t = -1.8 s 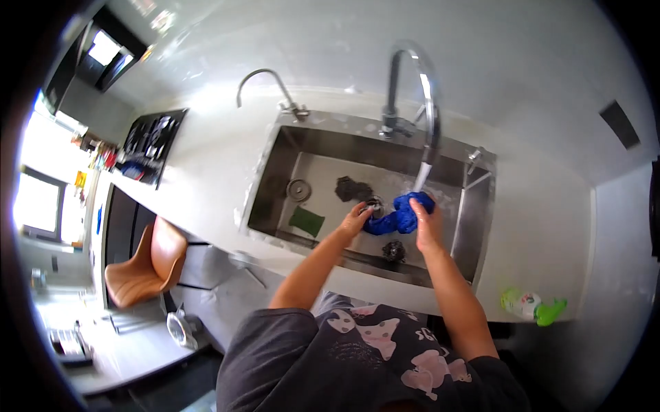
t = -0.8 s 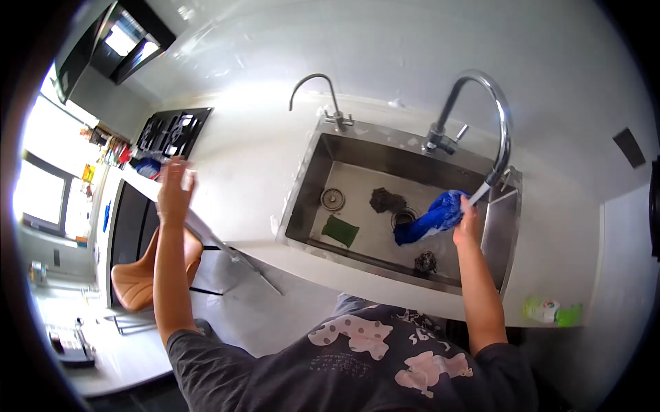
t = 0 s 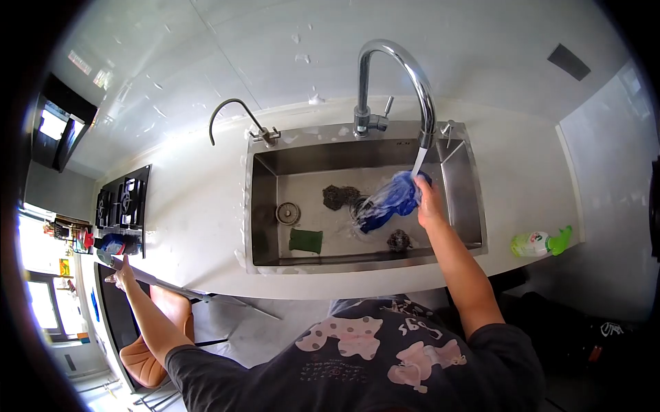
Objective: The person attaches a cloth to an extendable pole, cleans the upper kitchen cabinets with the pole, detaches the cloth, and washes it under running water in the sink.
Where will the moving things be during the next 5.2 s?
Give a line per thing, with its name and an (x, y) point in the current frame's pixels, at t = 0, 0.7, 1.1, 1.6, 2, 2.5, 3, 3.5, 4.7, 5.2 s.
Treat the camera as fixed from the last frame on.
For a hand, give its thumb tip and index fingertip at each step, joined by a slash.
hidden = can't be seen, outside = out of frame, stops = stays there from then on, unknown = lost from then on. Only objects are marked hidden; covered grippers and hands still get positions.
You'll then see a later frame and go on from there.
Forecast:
blue cloth: (392, 201) (388, 203) (391, 204) (396, 200) (403, 191) (404, 191) (396, 201) (405, 187) (406, 190) (391, 183)
gray extendable pole: (170, 287) (172, 294) (179, 284) (183, 286) stops
left hand: (126, 253)/(106, 279) (128, 255)/(125, 262) (143, 244)/(131, 251) (137, 248)/(117, 255) (363, 195)/(370, 200) (394, 180)/(405, 183) (383, 181)/(393, 185) (395, 191)/(387, 197) (386, 189)/(384, 197) (369, 146)/(366, 152)
right hand: (417, 177)/(415, 175) (416, 174)/(412, 173) (417, 178)/(414, 175) (416, 178)/(414, 174) (418, 175)/(416, 172) (398, 180)/(406, 179) (397, 185)/(402, 189) (415, 177)/(409, 176) (418, 179)/(416, 175) (419, 174)/(415, 177)

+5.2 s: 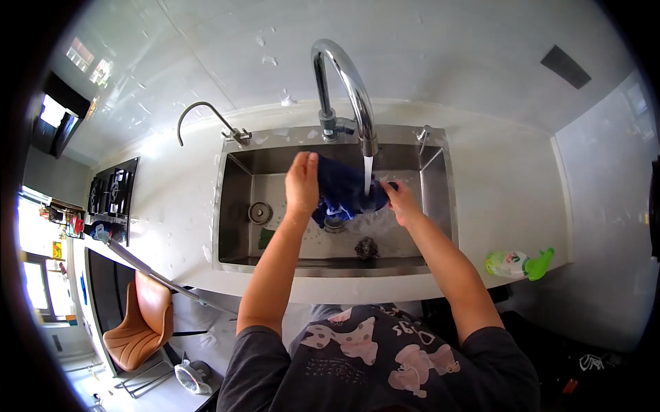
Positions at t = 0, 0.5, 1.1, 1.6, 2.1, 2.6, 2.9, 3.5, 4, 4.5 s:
blue cloth: (345, 191) (348, 192) (365, 204) (357, 212) (364, 199) (366, 214) (373, 218) (366, 206) (348, 205) (365, 210)
left hand: (314, 153)/(314, 159) (319, 167)/(317, 167) (356, 190)/(369, 190) (352, 195)/(367, 195) (349, 186)/(370, 189) (360, 196)/(366, 198) (372, 222)/(371, 213) (352, 188)/(372, 197) (339, 200)/(354, 197) (348, 191)/(365, 196)
right hand: (381, 182)/(380, 184) (367, 200)/(370, 190) (358, 185)/(368, 187) (355, 187)/(364, 193) (347, 203)/(351, 198) (371, 185)/(376, 191) (362, 191)/(356, 201) (343, 213)/(353, 203) (341, 203)/(350, 206) (335, 216)/(344, 211)

